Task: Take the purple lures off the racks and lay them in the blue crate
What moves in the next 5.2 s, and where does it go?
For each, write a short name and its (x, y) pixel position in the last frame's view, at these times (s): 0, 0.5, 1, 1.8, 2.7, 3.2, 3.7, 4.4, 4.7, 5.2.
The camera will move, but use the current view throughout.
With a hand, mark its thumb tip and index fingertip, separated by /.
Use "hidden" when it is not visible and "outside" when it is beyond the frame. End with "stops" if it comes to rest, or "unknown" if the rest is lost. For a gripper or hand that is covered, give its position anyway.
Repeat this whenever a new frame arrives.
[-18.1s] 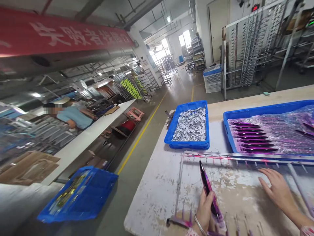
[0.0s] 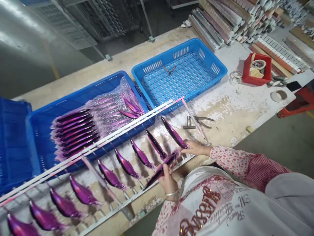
metal rack with purple lures: (104, 184) (104, 184) (99, 182) (101, 184) (85, 177) stops
purple lure: (174, 133) (166, 133) (150, 91) (150, 90) (156, 125) (149, 120) (137, 117) (77, 113) (108, 128) (117, 130)
purple lure: (161, 169) (152, 142) (141, 97) (141, 98) (137, 132) (133, 125) (123, 122) (59, 114) (110, 131) (117, 136)
purple lure: (156, 144) (156, 144) (155, 142) (150, 161) (54, 160) (74, 108) (72, 113) (67, 113) stops
left hand: (165, 164)/(163, 163) (157, 146)/(153, 141) (164, 141)/(161, 141) (158, 156)/(157, 155) (73, 160)/(66, 151) (68, 110)/(77, 103) (61, 117)/(65, 114) (75, 120)/(77, 114) (108, 140)/(114, 131) (115, 138)/(122, 132)
right hand: (180, 152)/(180, 152) (170, 160)/(174, 160) (154, 111)/(159, 110) (154, 111)/(156, 109) (153, 153)/(154, 152) (140, 145)/(144, 145) (129, 144)/(132, 141) (98, 139)/(100, 132) (129, 120)/(130, 116) (136, 121)/(135, 115)

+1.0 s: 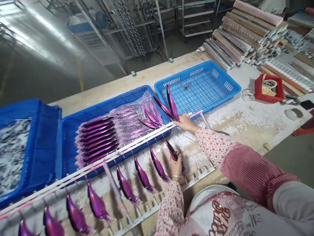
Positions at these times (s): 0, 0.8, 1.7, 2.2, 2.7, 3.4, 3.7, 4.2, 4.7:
metal rack with purple lures: (117, 191) (118, 194) (107, 184) stops
purple lure: (172, 103) (172, 103) (181, 135) (175, 130) (162, 126) (113, 120) (132, 136) (138, 138) (142, 140)
purple lure: (164, 108) (164, 109) (164, 141) (157, 134) (145, 131) (96, 120) (132, 138) (137, 143) hidden
purple lure: (172, 152) (168, 172) (95, 163) (104, 115) (97, 120) (95, 120) stops
left hand: (182, 152)/(177, 152) (176, 167)/(174, 166) (112, 164)/(103, 154) (99, 117)/(107, 111) (89, 123)/(92, 120) (110, 127)/(110, 121) (130, 147)/(135, 139) (135, 145)/(140, 140) (137, 144)/(140, 141)
right hand: (173, 122)/(177, 121) (174, 122)/(175, 120) (178, 164)/(176, 162) (163, 154)/(165, 155) (151, 152)/(153, 150) (123, 145)/(124, 138) (149, 129)/(150, 125) (154, 130)/(154, 124) (154, 128)/(154, 123)

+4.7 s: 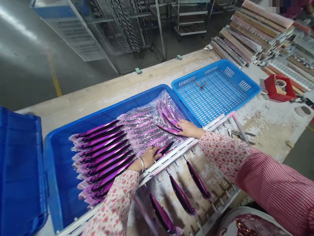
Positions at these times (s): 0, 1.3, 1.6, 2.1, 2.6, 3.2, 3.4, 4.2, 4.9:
metal rack with purple lures: (145, 213) (162, 234) (162, 233) (158, 230) (161, 231) (156, 224) (154, 219) (156, 220) (145, 215)
purple lure: (197, 179) hidden (196, 173) (201, 202) outside (170, 135) (169, 134) (170, 136) (176, 127)
purple lure: (181, 195) (181, 195) (181, 195) (181, 195) (181, 195) (180, 187) (180, 184) outside (155, 142)
right hand: (179, 133)/(177, 128) (191, 145)/(184, 138) (190, 144)/(183, 138) (191, 144)/(184, 137) (211, 196)/(201, 184) (175, 151)/(178, 148) (173, 150)/(177, 147) (173, 152)/(178, 148) (175, 148)/(175, 145)

